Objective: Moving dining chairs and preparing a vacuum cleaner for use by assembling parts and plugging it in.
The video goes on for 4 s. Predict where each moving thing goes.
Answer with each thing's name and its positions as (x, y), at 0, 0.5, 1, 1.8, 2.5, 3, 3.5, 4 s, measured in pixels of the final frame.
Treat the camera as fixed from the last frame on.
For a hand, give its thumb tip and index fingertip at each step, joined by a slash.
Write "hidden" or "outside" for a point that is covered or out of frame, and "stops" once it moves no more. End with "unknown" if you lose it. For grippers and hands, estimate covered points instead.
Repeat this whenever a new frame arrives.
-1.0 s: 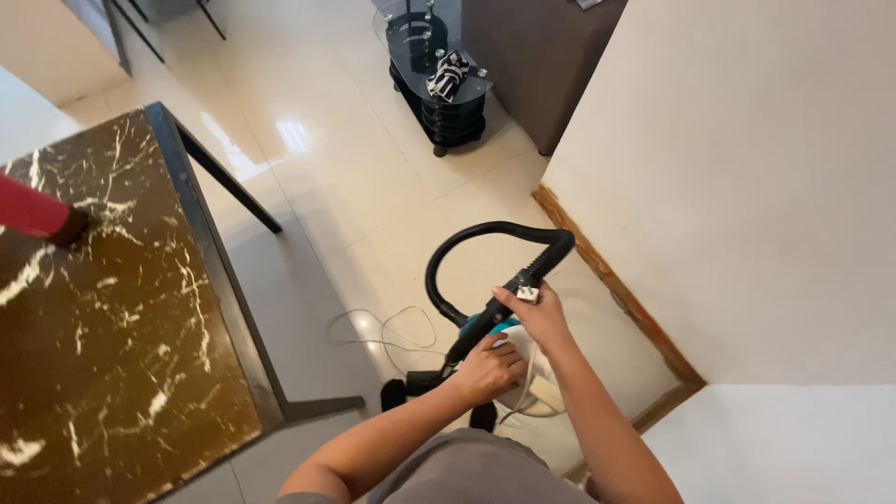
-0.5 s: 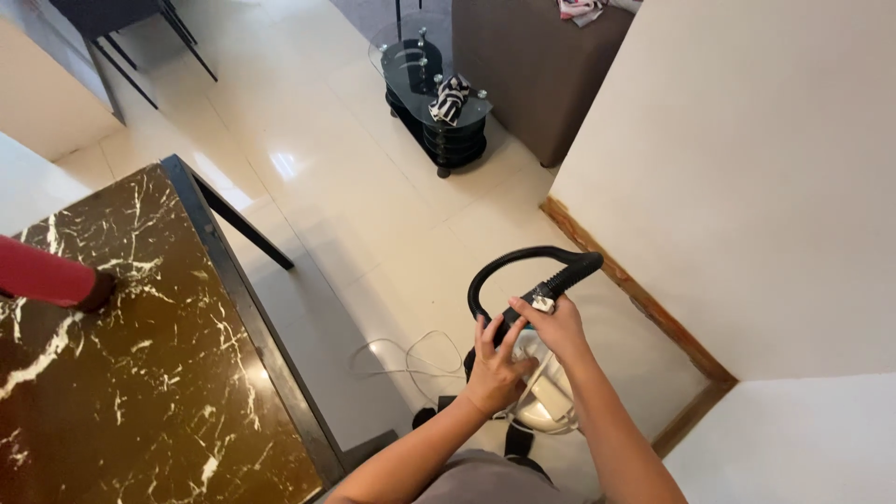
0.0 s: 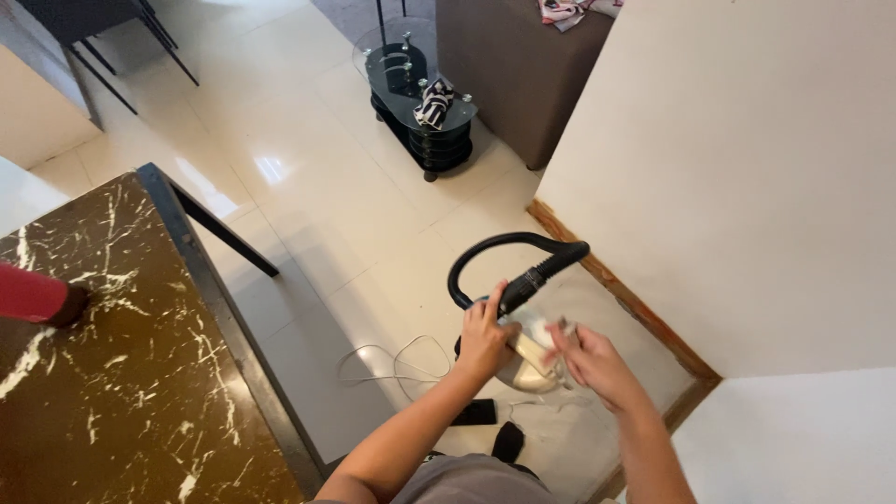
white and teal vacuum cleaner with black hose: (518, 347) (530, 322) (535, 336) (545, 353) (557, 337) (559, 339) (571, 342) (568, 344)
white power plug with cord: (566, 333) (588, 349) (565, 326) (584, 385) (599, 418) (601, 461) (608, 463) (609, 470)
left hand: (509, 341)/(517, 332) (524, 321)/(532, 312) (524, 319)/(536, 310) (545, 386)/(558, 375) (558, 373)/(563, 375) (554, 337)/(550, 357) stops
right hand: (555, 329)/(549, 344) (571, 352)/(587, 341) (546, 336)/(561, 320) (559, 383)/(578, 374) (598, 411)/(592, 412) (601, 449)/(597, 447) (614, 459)/(610, 455) (616, 467)/(610, 462)

